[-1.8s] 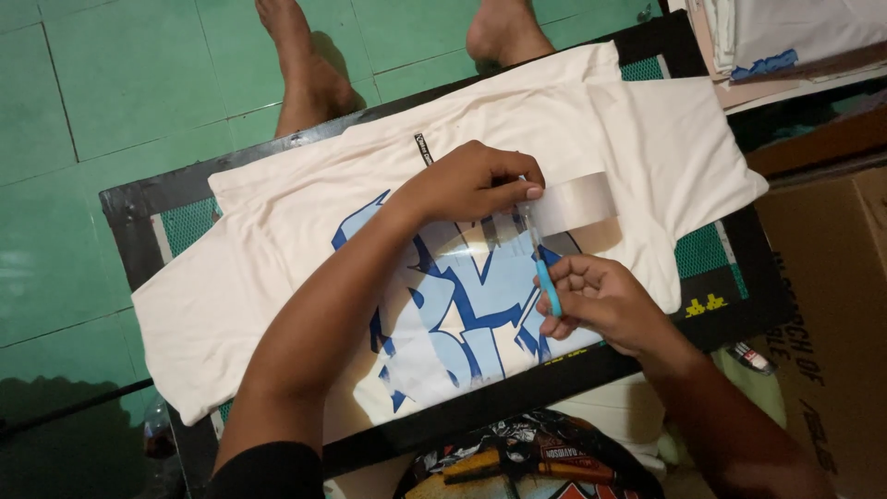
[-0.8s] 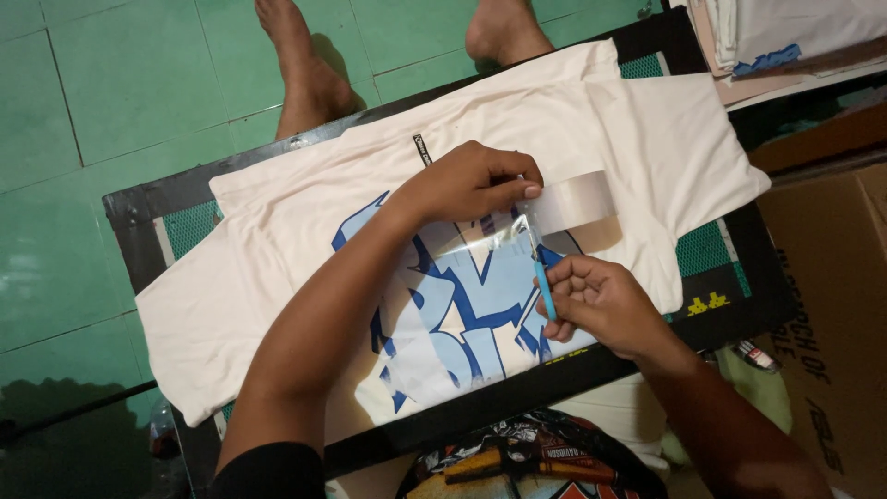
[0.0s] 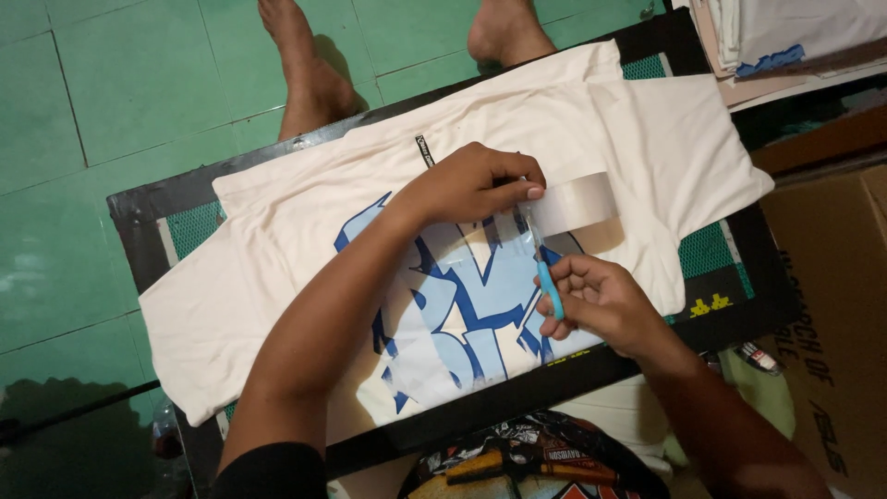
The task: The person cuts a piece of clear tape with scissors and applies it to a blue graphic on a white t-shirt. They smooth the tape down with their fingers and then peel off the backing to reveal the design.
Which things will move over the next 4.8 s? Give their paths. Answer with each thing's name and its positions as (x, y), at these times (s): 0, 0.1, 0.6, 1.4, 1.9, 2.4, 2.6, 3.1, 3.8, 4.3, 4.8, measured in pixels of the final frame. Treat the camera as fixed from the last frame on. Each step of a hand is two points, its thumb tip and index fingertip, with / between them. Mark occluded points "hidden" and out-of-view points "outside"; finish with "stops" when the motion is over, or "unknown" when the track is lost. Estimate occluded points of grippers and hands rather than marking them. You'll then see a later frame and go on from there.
blue and green scissors: (543, 270) (543, 270) (540, 258) (538, 253) (536, 254) (532, 256) (531, 255) (568, 294) (616, 291) (573, 287) (573, 287)
roll of clear tape: (578, 202) (578, 202) (578, 202) (578, 202) (578, 202) (578, 202) (578, 202) (578, 202) (578, 202) (578, 202) (572, 151)
right hand: (545, 298)/(540, 290) (546, 296)/(540, 288) (541, 285)/(536, 275) (543, 273)/(539, 261) (542, 278)/(538, 263) (545, 282)/(540, 264) (546, 286)/(539, 264) (585, 321)/(579, 287) (646, 304)/(630, 281) (603, 267)/(604, 228) (566, 232)/(604, 145)

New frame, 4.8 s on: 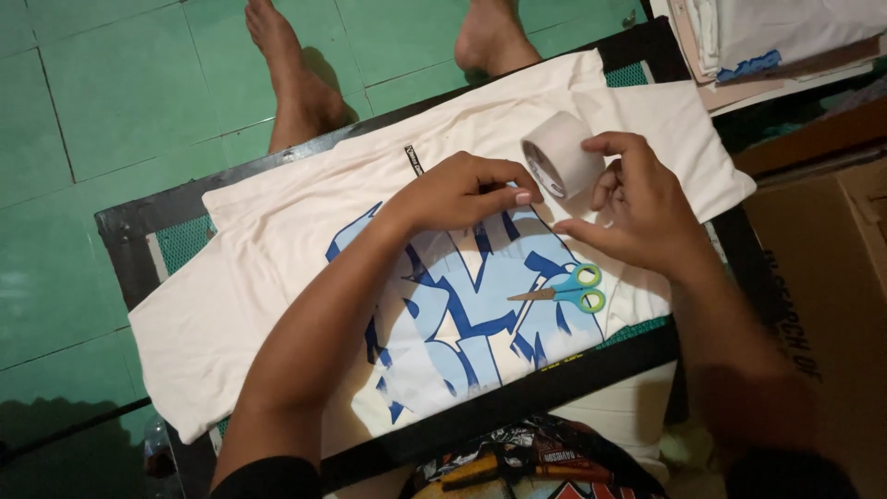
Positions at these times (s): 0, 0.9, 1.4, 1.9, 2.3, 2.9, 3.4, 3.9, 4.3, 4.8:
blue and green scissors: (565, 291) (565, 291) (565, 291) (548, 298) (710, 286) (720, 263) stops
roll of clear tape: (561, 155) (735, 244) (724, 269) stops
left hand: (528, 195)/(538, 200) (529, 188)/(541, 198) (531, 189)/(542, 200) (533, 185)/(538, 195) (528, 188)/(540, 200) (525, 186)/(536, 198) (516, 176)/(527, 184) (515, 178)/(518, 187) (509, 172)/(518, 181) (503, 167)/(516, 174)
right hand: (558, 235)/(593, 149) (729, 296)/(749, 251) (673, 327)/(686, 280) (543, 302)/(546, 290) (703, 269)/(698, 267) (763, 244)/(817, 207) (510, 260)/(505, 243) (507, 218)/(508, 226) stops

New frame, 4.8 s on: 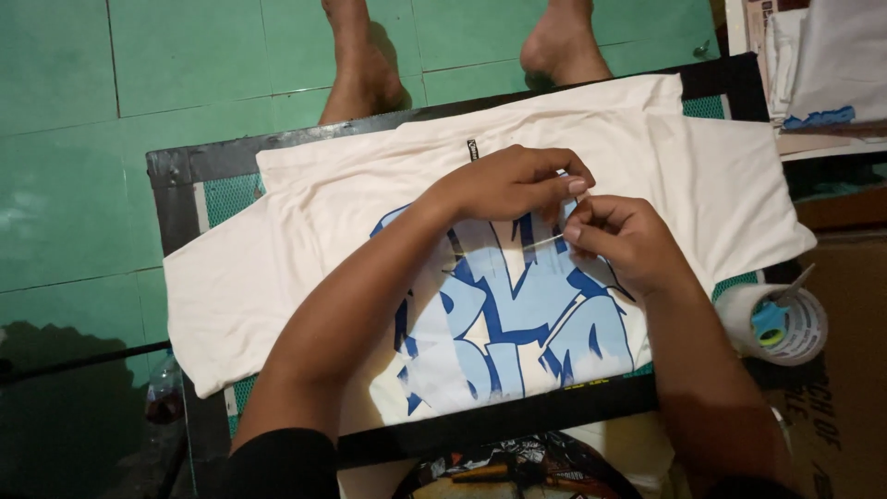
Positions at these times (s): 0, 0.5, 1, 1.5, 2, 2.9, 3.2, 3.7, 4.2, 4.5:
piece of clear tape: (518, 238) (502, 253) (503, 251) (485, 243) (473, 239) (491, 229) (490, 213) (526, 239) (499, 216) (472, 208)
left hand: (582, 181)/(588, 190) (560, 150)/(557, 150) (472, 299)/(433, 196) (472, 305)/(431, 198) (485, 277)/(459, 200) (486, 284)/(454, 196) (469, 272)/(415, 187) (531, 268)/(522, 211) (499, 222)/(491, 210) (466, 199)/(465, 188)
right hand: (565, 233)/(568, 241) (562, 240)/(567, 251) (561, 241)/(563, 251) (533, 224)/(539, 234) (501, 204)/(520, 216) (527, 178)/(545, 197) (535, 191)/(547, 208) (533, 268)/(552, 263) (511, 232)/(516, 218) (515, 209)/(510, 160)

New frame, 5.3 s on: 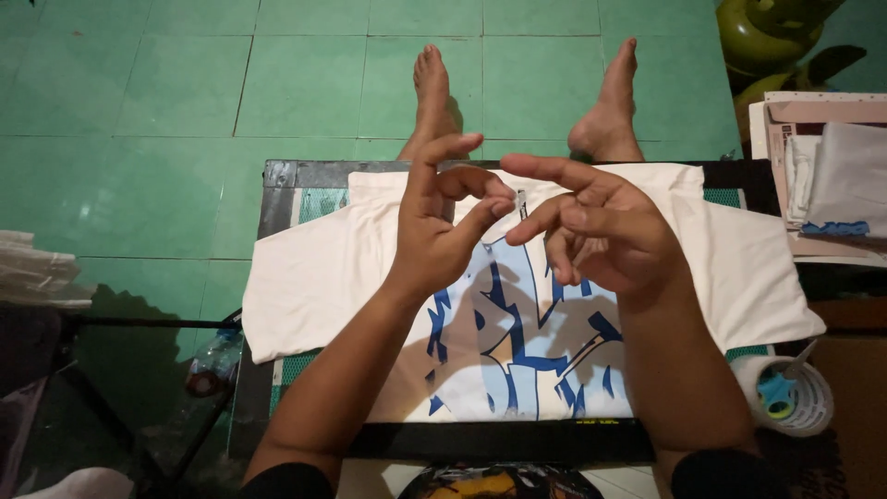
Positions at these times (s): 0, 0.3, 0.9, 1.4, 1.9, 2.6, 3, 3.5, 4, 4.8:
piece of clear tape: (516, 211) (509, 203) (503, 203) (501, 203) (504, 205) (502, 209) (499, 207) (494, 199) (484, 193) (488, 170)
left hand: (511, 192)/(485, 145) (505, 191)/(479, 144) (506, 197)/(480, 157) (507, 201)/(482, 166) (508, 202)/(483, 175) (499, 211)/(480, 166) (502, 202)/(477, 168) (502, 189)/(468, 171) (508, 205)/(438, 135) (520, 220)/(493, 150)
right hand: (568, 214)/(511, 165) (569, 212)/(514, 168) (570, 219)/(510, 187) (569, 221)/(509, 189) (569, 220)/(507, 182) (567, 221)/(507, 189) (565, 222)/(505, 191) (560, 225)/(500, 190) (557, 228)/(491, 193) (570, 222)/(503, 167)

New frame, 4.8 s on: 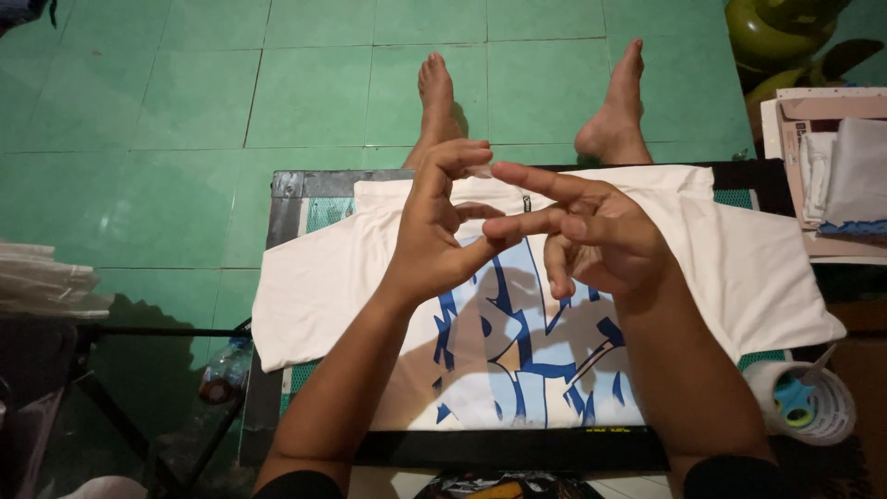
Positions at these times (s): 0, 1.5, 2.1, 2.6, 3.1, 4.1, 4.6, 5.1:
piece of clear tape: (485, 177) (494, 220) (491, 213) (491, 214) (493, 216) (487, 211) (484, 208) (479, 206)
left hand: (518, 227)/(490, 157) (484, 194)/(483, 204) (487, 197)/(486, 202) (489, 199)/(483, 206) (490, 200)/(484, 207) (519, 215)/(472, 213) (521, 214)/(473, 206) (517, 208)/(467, 181)
right hand: (569, 228)/(502, 173) (583, 218)/(534, 146) (580, 223)/(505, 175) (577, 229)/(498, 186) (581, 229)/(501, 193) (564, 248)/(487, 206) (559, 250)/(483, 200) (553, 257)/(478, 196)

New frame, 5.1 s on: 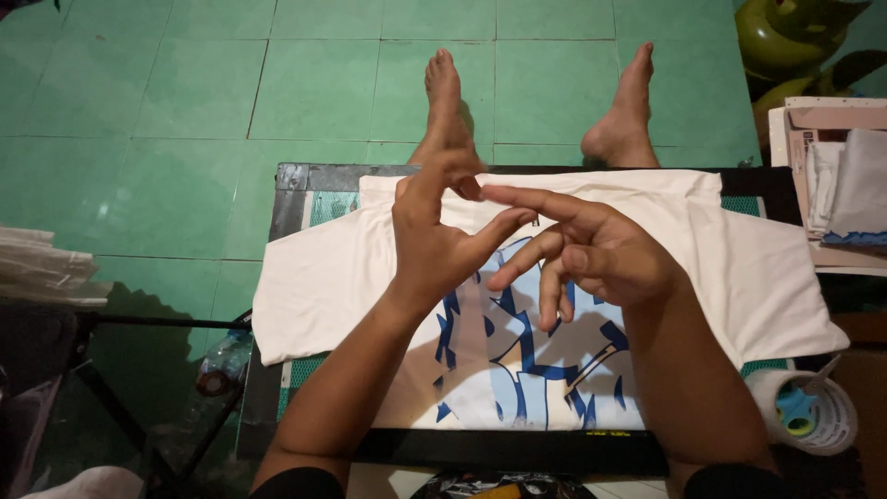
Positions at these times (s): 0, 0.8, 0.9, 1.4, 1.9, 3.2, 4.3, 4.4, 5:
piece of clear tape: (492, 205) (505, 200) (510, 197) (519, 196) (516, 193) (524, 182) (510, 198) (510, 199) (529, 173)
left hand: (531, 209)/(480, 179) (500, 206)/(499, 182) (500, 208)/(502, 188) (512, 207)/(507, 206) (511, 208)/(509, 198) (498, 243)/(478, 235) (486, 227)/(487, 241) (486, 232)/(483, 242) (483, 255)/(484, 268)
right hand: (568, 259)/(491, 195) (607, 226)/(516, 183) (614, 222)/(524, 179) (618, 226)/(531, 188) (612, 228)/(532, 188) (630, 237)/(539, 182) (604, 237)/(514, 195) (602, 238)/(516, 194) (611, 205)/(536, 170)

